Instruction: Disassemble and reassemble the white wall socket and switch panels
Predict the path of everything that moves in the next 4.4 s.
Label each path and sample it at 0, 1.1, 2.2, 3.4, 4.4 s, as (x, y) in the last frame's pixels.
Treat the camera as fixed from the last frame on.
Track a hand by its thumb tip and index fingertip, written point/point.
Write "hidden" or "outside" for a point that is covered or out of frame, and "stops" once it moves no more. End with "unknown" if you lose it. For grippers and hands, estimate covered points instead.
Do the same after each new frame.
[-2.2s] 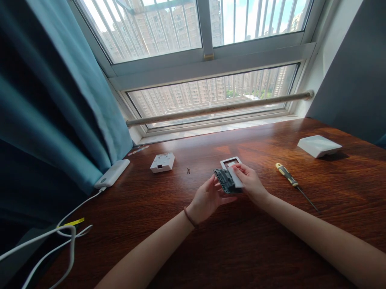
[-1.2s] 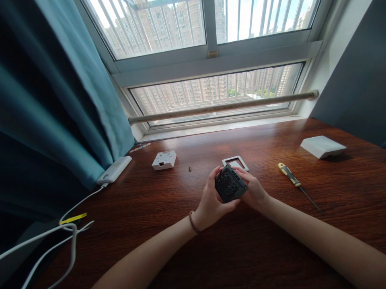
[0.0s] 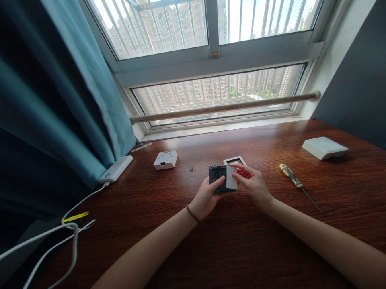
dark square switch base: (221, 179) (225, 181) (263, 176) (258, 186) (257, 183)
white rocker button: (232, 177) (231, 182) (268, 175) (263, 185) (263, 182)
white rocker button: hidden hidden (237, 161) (249, 185) (245, 178)
left hand: (223, 177)/(226, 172) (235, 191)/(229, 177) (245, 170)/(234, 155) (251, 186)/(249, 173) (249, 185)/(240, 189)
right hand: (233, 174)/(232, 165) (231, 174)/(229, 171) (268, 163)/(262, 167) (257, 178)/(252, 176) (257, 178)/(255, 174)

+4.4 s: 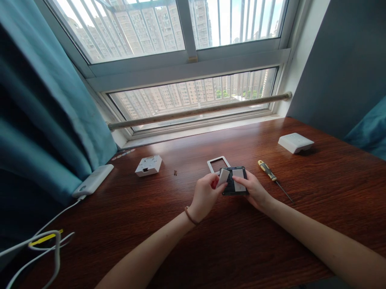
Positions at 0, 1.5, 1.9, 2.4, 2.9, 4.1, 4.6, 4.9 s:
dark square switch base: (233, 181) (233, 182) (231, 181) (231, 184) (227, 177) (241, 170) (236, 175) (232, 176)
white rocker button: (239, 180) (236, 180) (236, 181) (236, 183) (227, 176) (246, 169) (240, 173) (237, 176)
white rocker button: (223, 177) (226, 180) (225, 180) (226, 183) (221, 176) (239, 169) (231, 174) (228, 176)
white square switch frame: (220, 165) (220, 165) (220, 165) (220, 165) (220, 165) (218, 172) (214, 159) (232, 175)
left hand: (226, 184)/(218, 189) (232, 199)/(223, 170) (230, 185)/(226, 173) (233, 188)/(233, 183) (223, 180)/(227, 173) (221, 184)/(215, 166) (214, 173)/(214, 174) (232, 193)/(231, 185)
right hand: (233, 176)/(233, 173) (239, 169)/(231, 171) (236, 174)/(229, 171) (231, 183)/(230, 176) (232, 185)/(230, 165) (247, 167)/(246, 166) (243, 168)/(239, 167) (239, 169)/(233, 170)

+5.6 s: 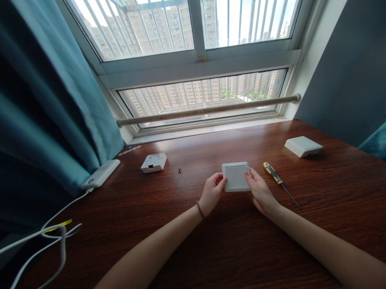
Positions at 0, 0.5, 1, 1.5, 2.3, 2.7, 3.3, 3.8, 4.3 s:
white rocker button: (241, 177) (242, 176) (240, 175) (234, 170) (180, 155) (179, 155) (179, 155) (179, 153) (176, 153)
white rocker button: (232, 177) (233, 176) (231, 175) (225, 170) (173, 156) (172, 155) stops
white square switch frame: (236, 177) (237, 176) (236, 176) (229, 171) (176, 156) (176, 156) (175, 156) stops
left hand: (230, 178)/(230, 178) (233, 184)/(231, 172) (229, 181)/(231, 173) (223, 176)/(223, 168) (172, 154)/(173, 155) unknown
right hand: (245, 171)/(240, 166) (245, 171)/(242, 167) (243, 172)/(239, 169) (243, 172)/(238, 170) (241, 174)/(237, 176) stops

